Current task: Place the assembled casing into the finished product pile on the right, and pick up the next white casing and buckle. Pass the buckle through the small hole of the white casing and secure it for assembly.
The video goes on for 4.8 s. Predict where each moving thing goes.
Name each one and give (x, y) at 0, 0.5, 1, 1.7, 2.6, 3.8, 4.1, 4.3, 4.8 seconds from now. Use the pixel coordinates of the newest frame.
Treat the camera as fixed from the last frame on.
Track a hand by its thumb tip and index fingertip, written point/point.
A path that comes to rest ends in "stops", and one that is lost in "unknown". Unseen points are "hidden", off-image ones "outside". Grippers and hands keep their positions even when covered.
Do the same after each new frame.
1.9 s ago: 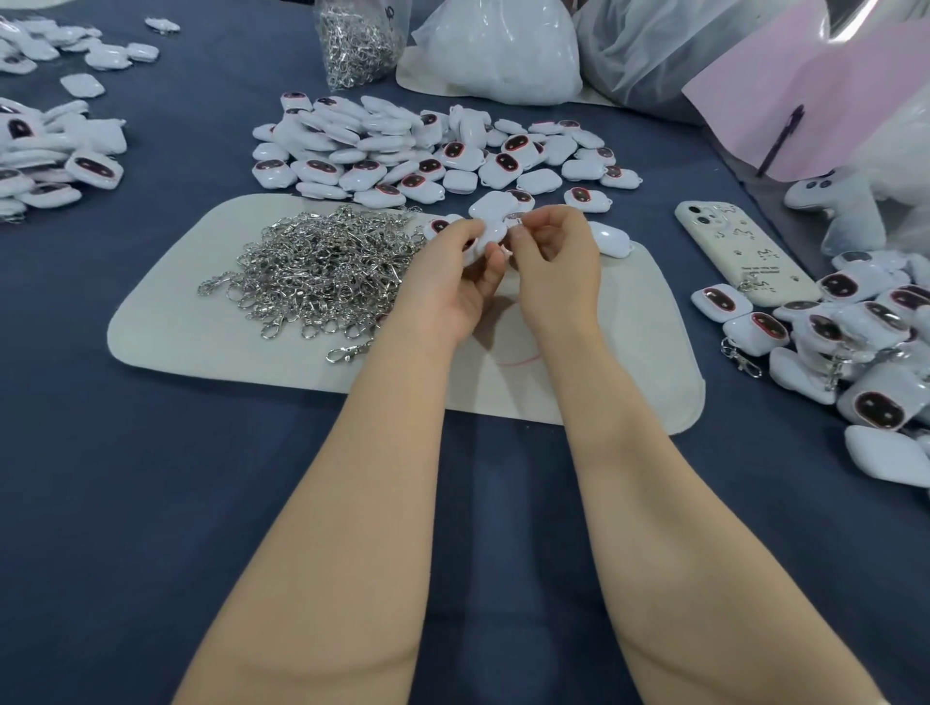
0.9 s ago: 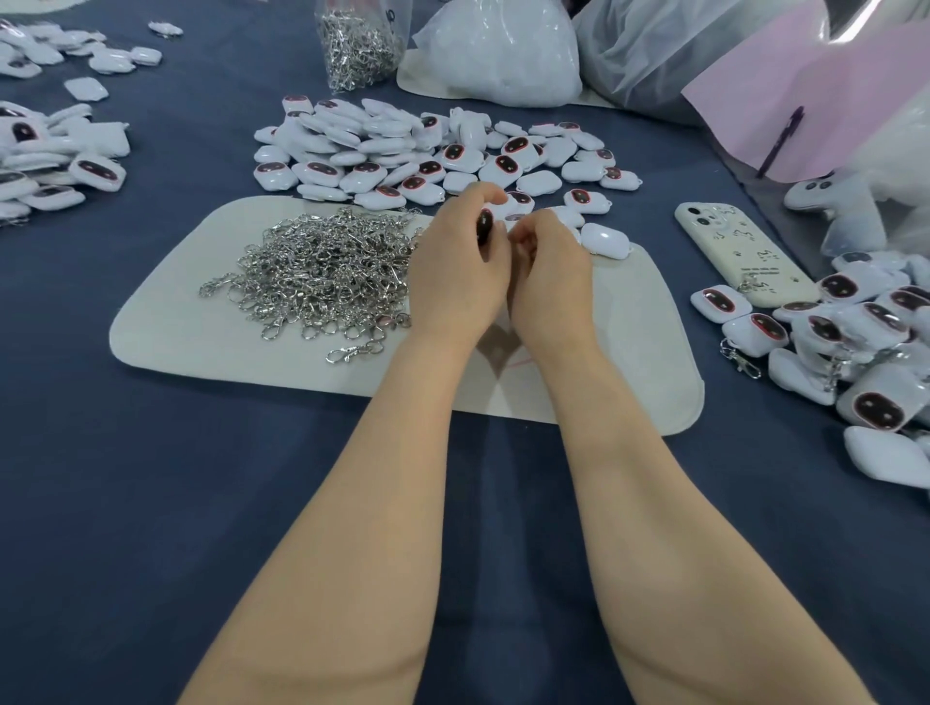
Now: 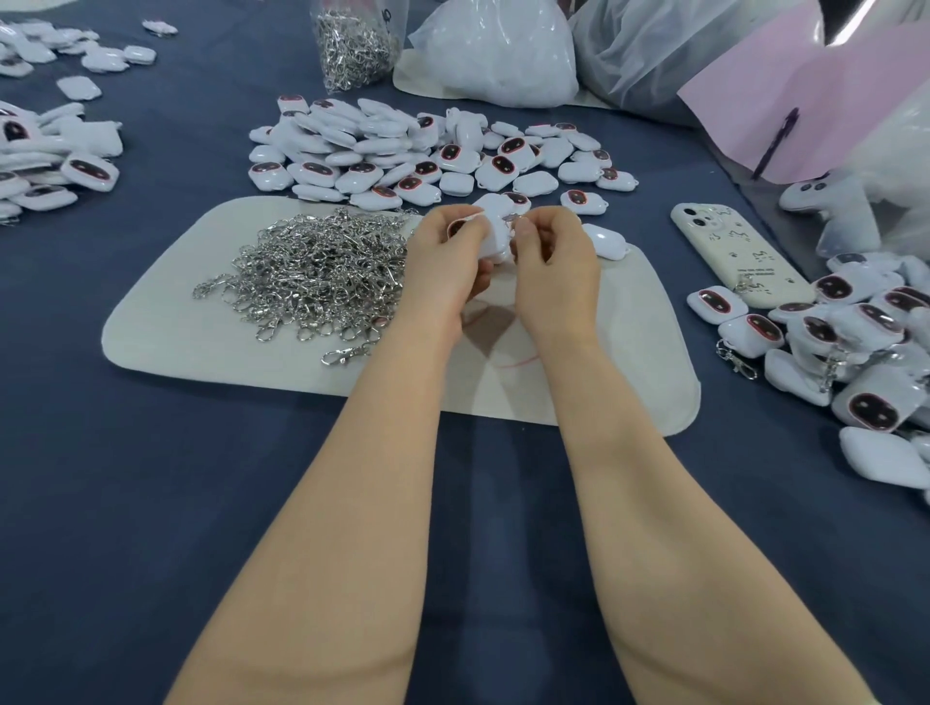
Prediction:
white casing with dark face: (482, 234) (477, 220) (483, 238) (842, 233) hidden hidden hidden hidden hidden
white casing with dark face: hidden hidden hidden (509, 247) (509, 247) (483, 205) (371, 159) (388, 167) (461, 235)
silver metal buckle: hidden hidden hidden hidden hidden hidden hidden (445, 289) (511, 255)
left hand: (480, 222)/(482, 211) (489, 212)/(497, 197) (460, 223)/(482, 199) (822, 222)/(820, 217) (640, 172)/(660, 166) (475, 191)/(483, 215) (358, 153)/(374, 152) (378, 168)/(393, 165) (471, 222)/(498, 216)
right hand: (525, 222)/(516, 222) (518, 242)/(504, 253) (519, 221)/(512, 214) (896, 228)/(886, 205) (701, 209)/(687, 185) (511, 225)/(499, 234) (419, 309)/(405, 293) (430, 288)/(424, 290) (534, 239)/(526, 229)

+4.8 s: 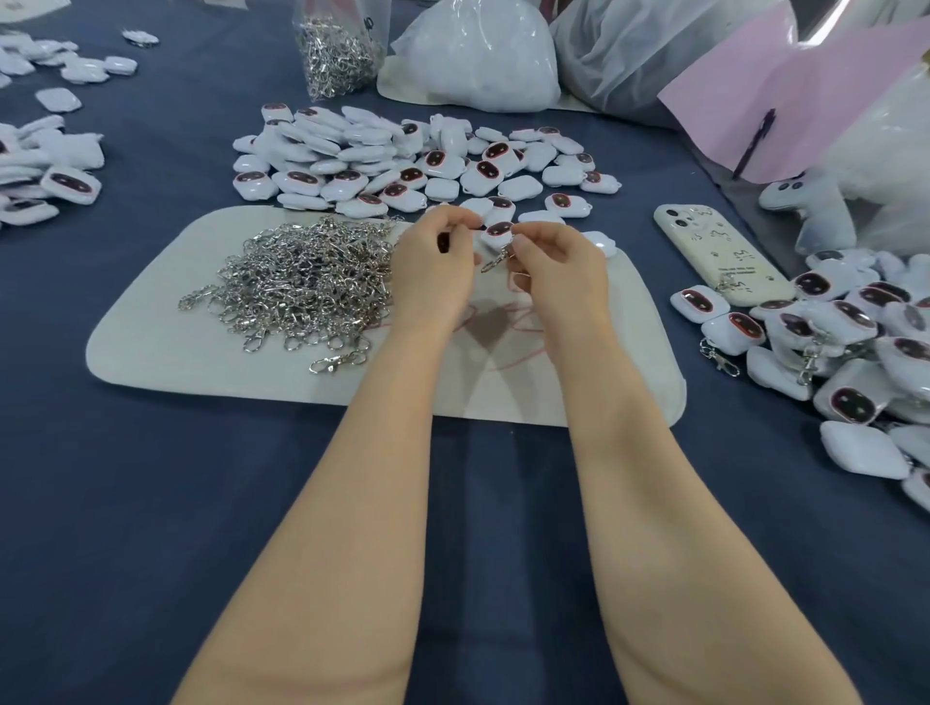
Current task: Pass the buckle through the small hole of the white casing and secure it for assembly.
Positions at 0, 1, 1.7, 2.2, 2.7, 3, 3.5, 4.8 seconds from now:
white casing with dark face: (446, 241) (466, 248) stops
silver metal buckle: (497, 260) (498, 240) stops
left hand: (455, 228)/(483, 222) (488, 229)/(488, 237) (489, 238)/(492, 239) (483, 233)/(491, 234) (482, 233)/(487, 235) (478, 235)/(486, 237) (476, 235)/(484, 237) (484, 232)/(481, 233)

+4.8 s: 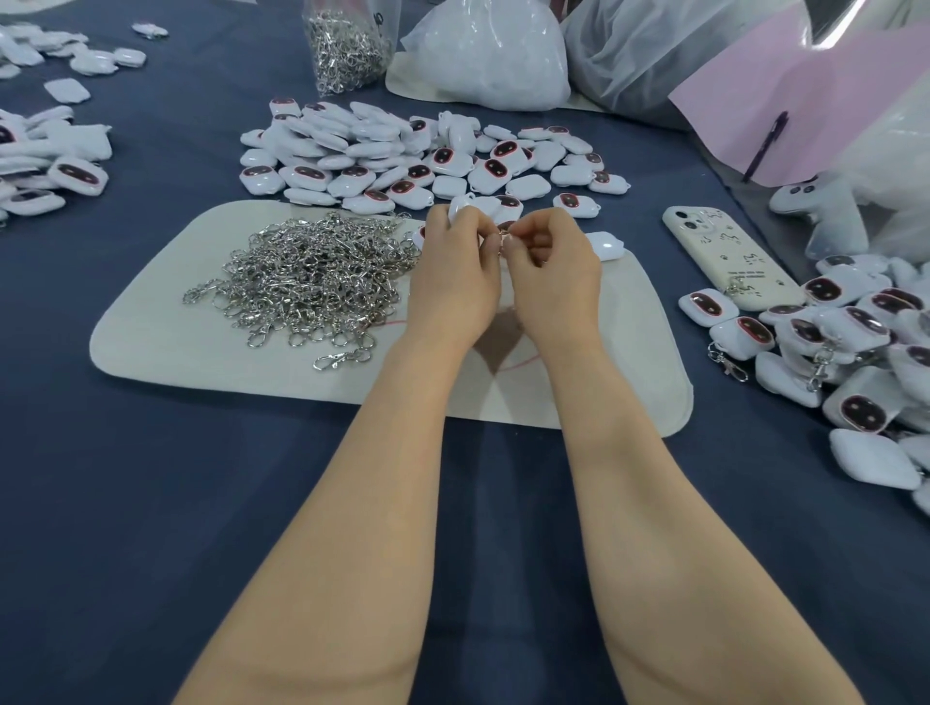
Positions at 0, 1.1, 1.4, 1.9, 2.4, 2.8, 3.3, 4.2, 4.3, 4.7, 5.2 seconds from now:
silver metal buckle: (504, 241) (498, 238) (498, 238) (528, 245) (521, 247) (522, 244) (518, 245) (510, 232) (513, 231) (512, 247) (500, 241)
left hand: (491, 231)/(489, 232) (482, 232)/(485, 237) (482, 238)/(488, 239) (510, 247)/(502, 215) (510, 252)/(500, 225) (510, 248)/(500, 222) (505, 247)/(498, 222) (480, 228)/(487, 215) (487, 233)/(496, 218) (487, 227)/(485, 219) (467, 228)/(470, 226)
right hand: (515, 241)/(513, 230) (504, 245)/(507, 237) (507, 252)/(502, 243) (542, 248)/(539, 238) (533, 248)/(530, 238) (535, 247)/(532, 237) (532, 249)/(529, 240) (518, 231)/(508, 219) (524, 224)/(514, 215) (528, 239)/(513, 244) (505, 248)/(496, 223)

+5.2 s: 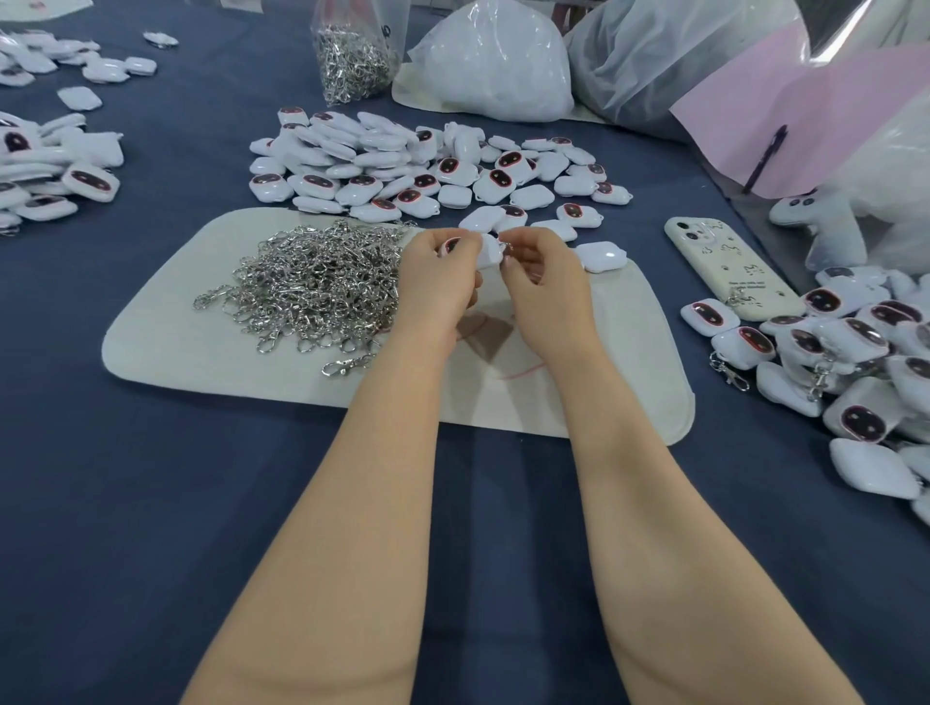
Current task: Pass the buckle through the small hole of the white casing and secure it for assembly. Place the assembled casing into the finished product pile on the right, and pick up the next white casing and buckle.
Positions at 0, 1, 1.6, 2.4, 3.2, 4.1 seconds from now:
white casing with dark face: (474, 250) (484, 238) (482, 244) (476, 226) (523, 226) (905, 298)
left hand: (473, 237)/(476, 236) (490, 226)/(494, 212) (479, 230)/(482, 229) (483, 214)/(469, 210) (526, 210)/(522, 215) (889, 288)/(860, 296)
right hand: (510, 258)/(501, 233) (531, 242)/(518, 243) (516, 249)/(509, 236) (522, 244)/(513, 250) (554, 218)/(552, 216) outside

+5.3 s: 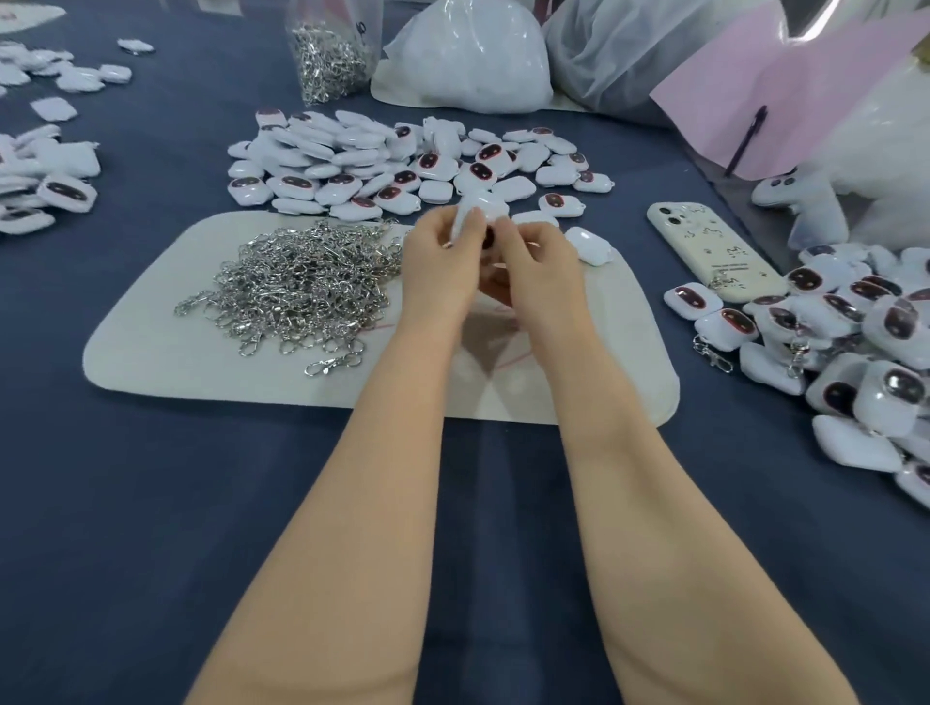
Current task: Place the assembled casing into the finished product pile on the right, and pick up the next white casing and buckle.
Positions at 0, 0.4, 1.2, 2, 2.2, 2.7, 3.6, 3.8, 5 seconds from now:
white casing with dark face: (480, 221) (378, 220) (473, 255) (460, 246) (451, 244) (466, 248) (468, 250) stops
silver metal buckle: hidden (424, 287) (500, 247) (493, 239) (487, 246) (502, 254) (504, 262) (500, 246) (502, 249)
left hand: (470, 207)/(475, 215) (374, 213)/(376, 217) (490, 245)/(498, 239) (487, 236)/(486, 234) (478, 234)/(483, 237) (490, 238)/(496, 240) (492, 242)/(498, 244) stops
right hand: (496, 222)/(493, 241) (432, 300)/(430, 287) (513, 251)/(500, 238) (501, 257)/(488, 244) (488, 258)/(485, 242) (516, 239)/(509, 236) (516, 240)/(514, 230) (505, 248)/(506, 238) (506, 256)/(507, 247)

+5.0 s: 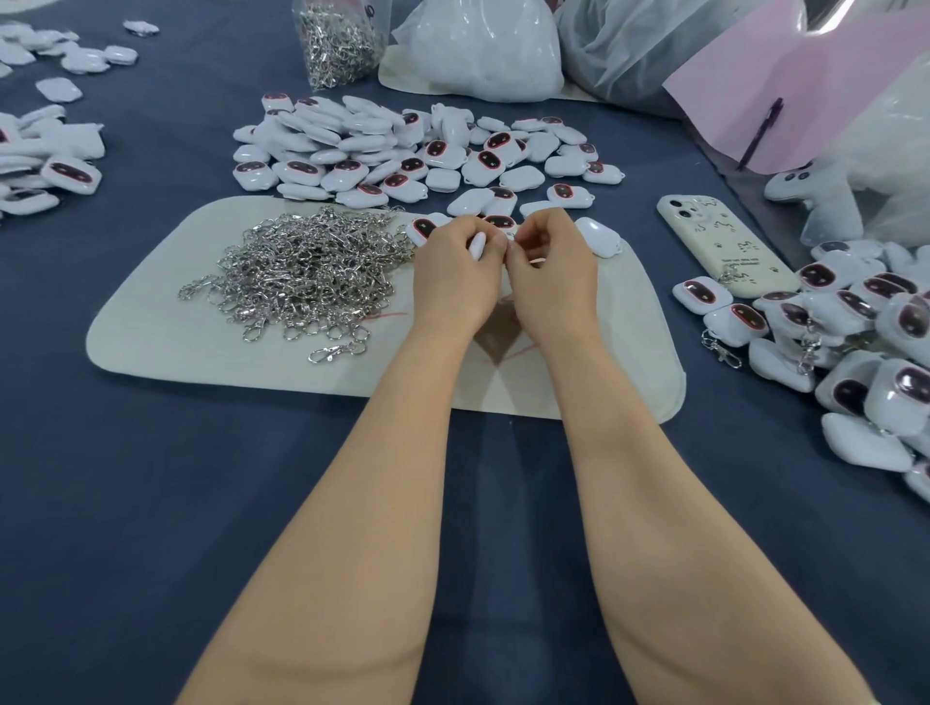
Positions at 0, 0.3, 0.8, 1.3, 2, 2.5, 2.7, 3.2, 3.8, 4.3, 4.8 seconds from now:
white casing with dark face: (477, 244) (479, 244) (485, 244) (482, 242) (476, 240) (478, 241) (473, 244) (483, 246) (496, 264) (496, 257) (503, 249)
silver metal buckle: (510, 238) (514, 241) (507, 254) (504, 238) (509, 249) (506, 239) (504, 242) (520, 247) (522, 249) (530, 254) (530, 244)
left hand: (495, 231)/(502, 237) (500, 232)/(508, 236) (490, 229)/(497, 233) (485, 227)/(493, 226) (494, 231)/(503, 234) (487, 230)/(497, 233) (486, 236)/(499, 237) (507, 251)/(519, 232) (483, 183)/(486, 247) (488, 234)/(483, 224) (511, 247)/(505, 236)
right hand: (515, 245)/(515, 236) (521, 247)/(518, 237) (512, 240)/(518, 232) (505, 243)/(508, 229) (518, 233)/(521, 227) (514, 243)/(515, 233) (514, 247)/(512, 239) (528, 249)/(525, 238) (538, 246)/(532, 236) (550, 242)/(544, 232) (547, 243)/(542, 231)

